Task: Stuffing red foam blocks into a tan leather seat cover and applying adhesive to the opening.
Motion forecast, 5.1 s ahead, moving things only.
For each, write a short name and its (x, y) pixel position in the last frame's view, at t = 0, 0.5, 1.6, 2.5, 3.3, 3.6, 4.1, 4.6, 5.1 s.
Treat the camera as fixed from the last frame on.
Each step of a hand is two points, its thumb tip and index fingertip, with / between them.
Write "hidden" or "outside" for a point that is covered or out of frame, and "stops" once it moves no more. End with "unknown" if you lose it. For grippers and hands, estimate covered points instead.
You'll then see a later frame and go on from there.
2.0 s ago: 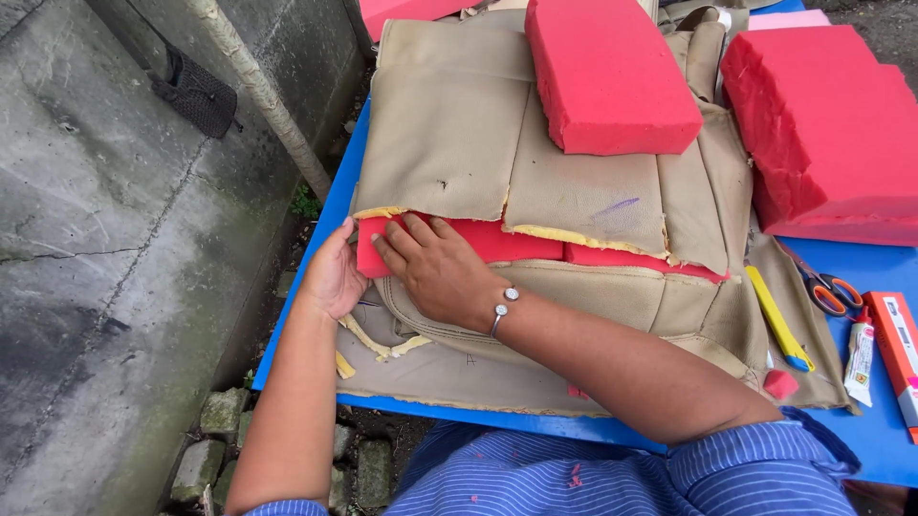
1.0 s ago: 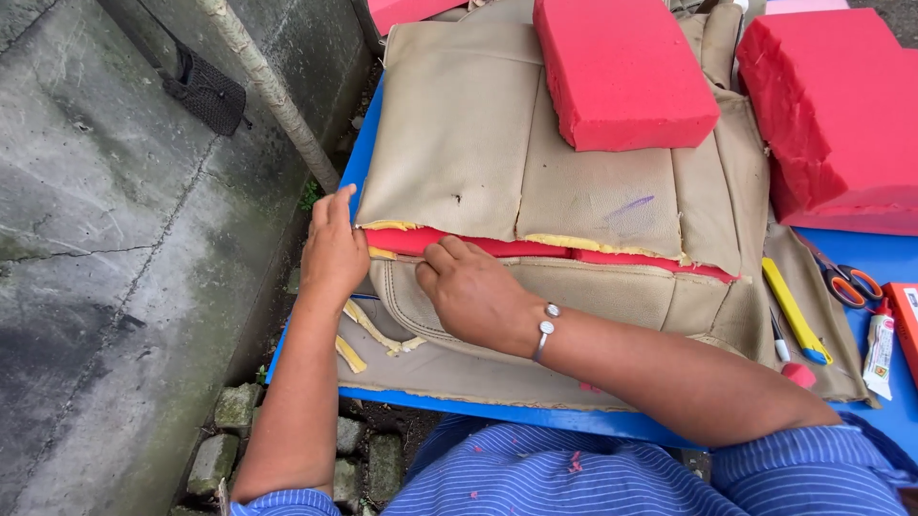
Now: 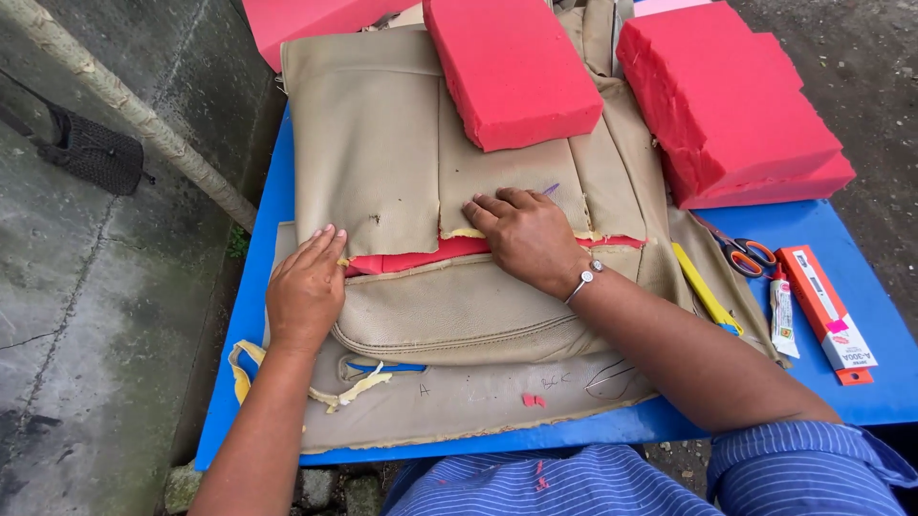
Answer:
red foam block: (511, 66) (511, 66) (511, 66) (511, 66) (522, 36) (489, 96) (487, 94) (515, 103) (513, 137)
left hand: (335, 264)/(346, 234) (402, 262)/(391, 200) (526, 229)/(521, 179) (525, 218)/(529, 196) (493, 193)/(503, 159) (451, 148)/(432, 124) (458, 117)/(442, 106) (464, 123)/(457, 112) (463, 122)/(450, 111)
right hand: (485, 223)/(468, 209) (493, 240)/(495, 186) (524, 233)/(527, 177) (556, 209)/(554, 195) (557, 116)/(568, 62) (526, 202)/(533, 140) (543, 152)/(560, 108) (558, 132)/(580, 81) (597, 113)/(583, 106)

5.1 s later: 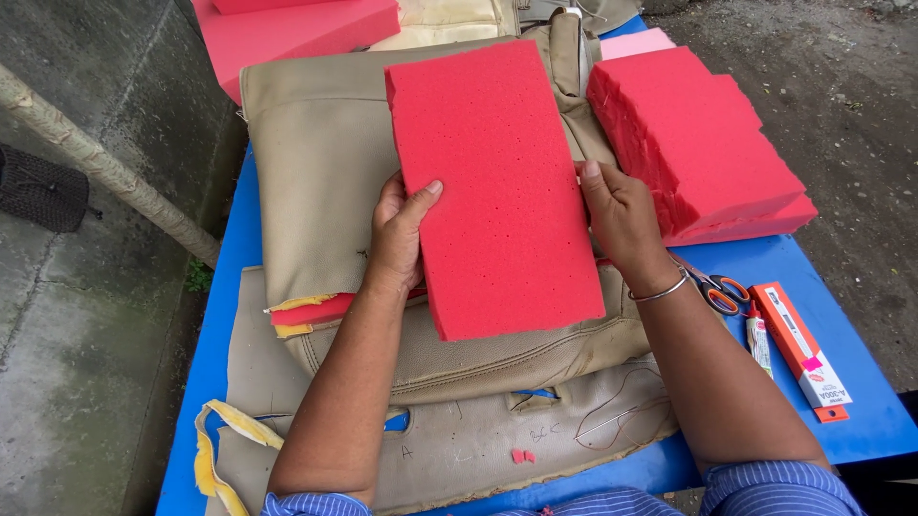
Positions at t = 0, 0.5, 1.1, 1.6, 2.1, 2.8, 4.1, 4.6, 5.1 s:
tan leather seat cover: (359, 193) (359, 193) (359, 193) (436, 199) (441, 178) (453, 195) (451, 214) stops
red foam block: (495, 189) (509, 205) (544, 136) (508, 166) (667, 422) (540, 305) (532, 276) (539, 307) (539, 307)
left hand: (444, 173)/(429, 159) (455, 179)/(440, 168) (477, 243)/(482, 171) (489, 245)/(496, 235) (489, 141)/(485, 149) (510, 153)/(521, 129) (608, 262)/(614, 258) (555, 301)/(570, 281) (531, 253)/(540, 237)
right hand: (578, 166)/(563, 156) (588, 163)/(607, 132) (622, 165)/(632, 107) (574, 235)/(568, 169) outside/(901, 426) (542, 302)/(533, 299) (602, 302)/(630, 231) (662, 272)/(673, 226) (647, 289)/(661, 247)

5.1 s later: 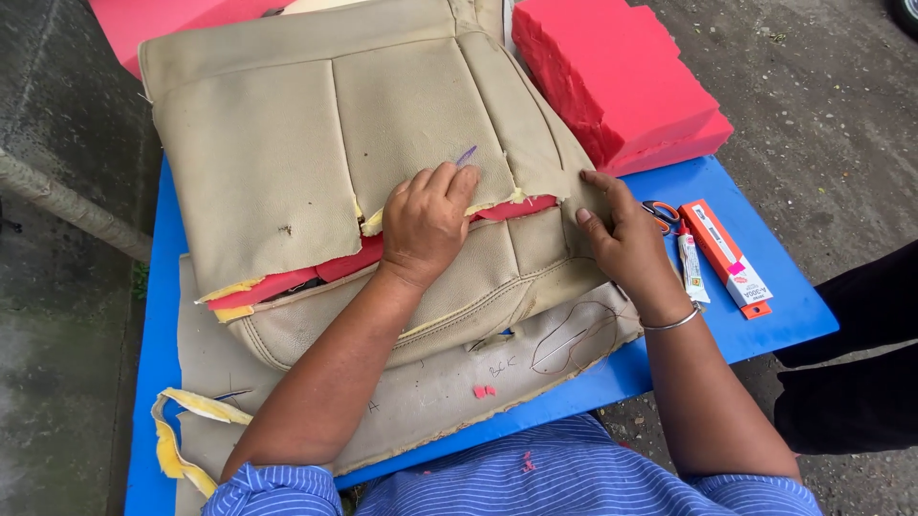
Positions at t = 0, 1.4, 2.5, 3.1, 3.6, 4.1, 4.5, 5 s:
tan leather seat cover: (380, 165) (380, 175) (366, 161) (369, 135) (360, 138) (362, 165) (357, 176) (376, 175)
red foam block: (610, 77) (610, 77) (613, 119) (328, 355) (326, 233) (321, 197) (288, 250) (285, 258)
left hand: (465, 198)/(470, 179) (531, 334)/(541, 289) (268, 152)/(248, 171) (269, 120)/(260, 130) (281, 130)/(275, 137) (304, 158)/(292, 150) (304, 282)/(288, 279) (276, 279)/(253, 258)
right hand: (578, 217)/(587, 175) (457, 220)/(435, 161) (774, 204)/(772, 196) (370, 466)/(365, 423) (318, 297)/(323, 296) (281, 255)/(283, 256) (305, 256)/(299, 242) (301, 252)/(259, 241)

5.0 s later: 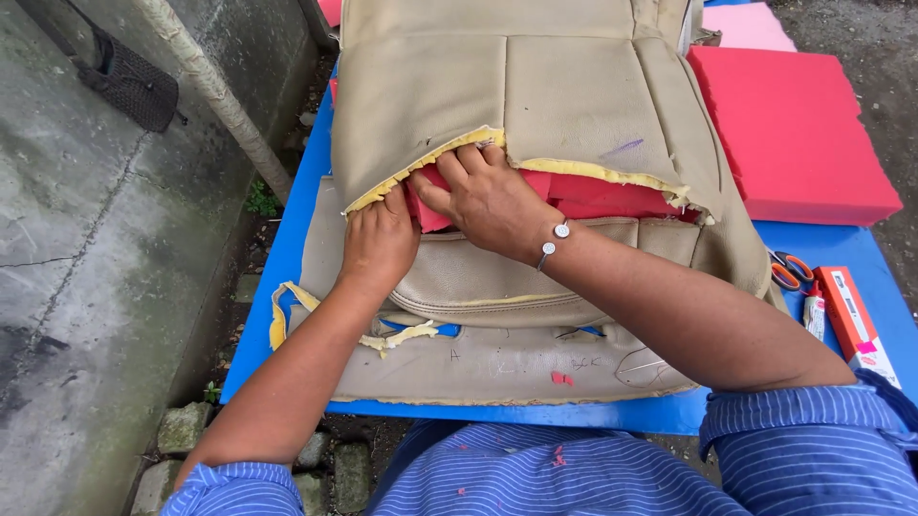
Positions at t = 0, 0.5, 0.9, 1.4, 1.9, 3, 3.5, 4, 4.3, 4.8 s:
red foam block: (438, 198) (413, 194) (424, 209) (486, 202) (489, 182) (495, 202) (439, 201) (431, 178) (429, 199) (445, 199)
left hand: (406, 219)/(398, 193) (378, 210)/(388, 185) (411, 238)/(401, 188) (467, 219)/(443, 205) (456, 168)/(439, 172) (457, 217)/(433, 187) (456, 260)/(439, 218) (461, 232)/(441, 198) (467, 238)/(450, 226) (464, 252)/(450, 221)
right hand: (448, 198)/(418, 177) (448, 179)/(437, 167) (442, 205)/(432, 183) (582, 192)/(575, 141) (596, 172)/(583, 172) (494, 255)/(486, 241) (462, 205)/(441, 187) (456, 181)/(436, 159) (455, 205)/(428, 182) (468, 224)/(448, 202)

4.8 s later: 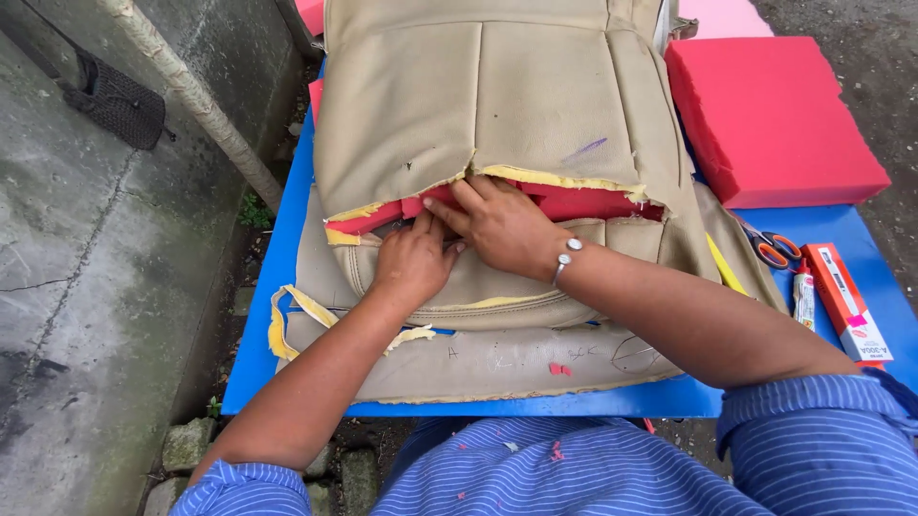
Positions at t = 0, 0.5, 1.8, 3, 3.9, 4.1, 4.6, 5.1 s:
tan leather seat cover: (495, 151) (495, 154) (488, 166) (492, 167) (490, 169) (494, 167) (495, 176) (495, 176)
red foam block: (591, 204) (591, 204) (591, 204) (573, 217) (560, 227) (563, 225) (611, 205) (611, 205)
red foam block: (435, 201) (451, 210) (482, 220) stops
left hand: (457, 252)/(441, 222) (534, 327)/(505, 269) (525, 326)/(505, 269) (546, 303)/(563, 273) (546, 309)/(562, 276) (535, 309)/(557, 275) (489, 244)/(476, 157) (445, 236)/(455, 163)
right hand: (458, 224)/(438, 203) (486, 226)/(481, 213) (514, 251)/(516, 242) (583, 246)/(586, 217) (574, 244)/(577, 239) (573, 246)/(577, 241) (534, 210)/(539, 148) (659, 182)/(675, 125)

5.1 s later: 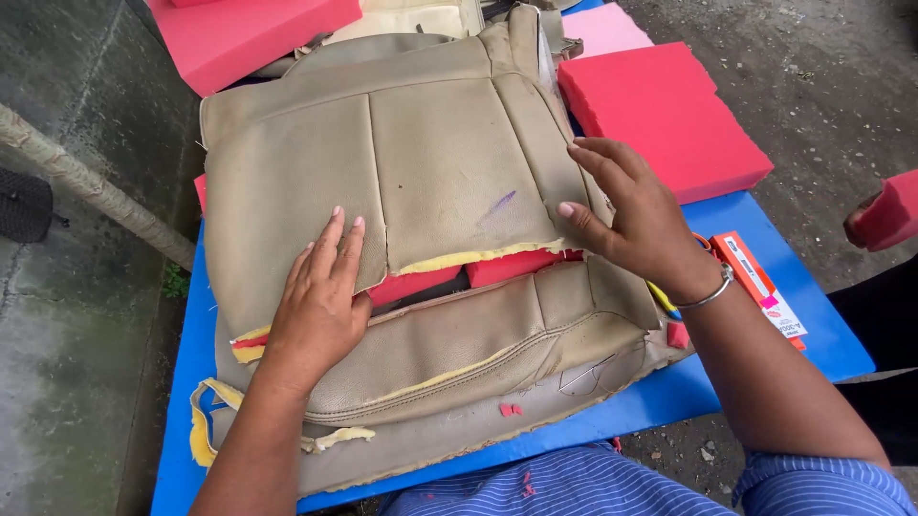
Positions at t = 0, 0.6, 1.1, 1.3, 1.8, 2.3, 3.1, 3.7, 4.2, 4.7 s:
tan leather seat cover: (409, 229) (393, 210) (394, 215) (394, 215) (400, 217) (404, 219) (390, 243) (390, 243) (390, 243) (401, 206)
red foam block: (413, 284) (347, 255) (361, 282) (407, 266) (390, 287) (390, 287) (390, 287) (390, 287) (390, 287) hidden
wide red foam block: (663, 122) (663, 122) (663, 122) (663, 122) (663, 122) (663, 122) (658, 105) (510, 159) (474, 160) (467, 336)
left hand: (365, 296)/(359, 223) (297, 229)/(314, 192) (251, 214)/(272, 196) (172, 204)/(154, 213) (248, 192)/(232, 193) (235, 187)/(217, 199) (398, 211)/(381, 164) (383, 205)/(368, 155) (374, 228)/(346, 154) (252, 259)/(254, 249)
right hand: (556, 216)/(560, 160) (373, 286)/(322, 280) (364, 301)/(330, 281) (323, 324)/(297, 303) (391, 251)/(372, 191) (375, 275)/(363, 223) (703, 153)/(694, 145) (504, 254)/(495, 249) (554, 251)/(536, 188) (703, 313)/(667, 299)

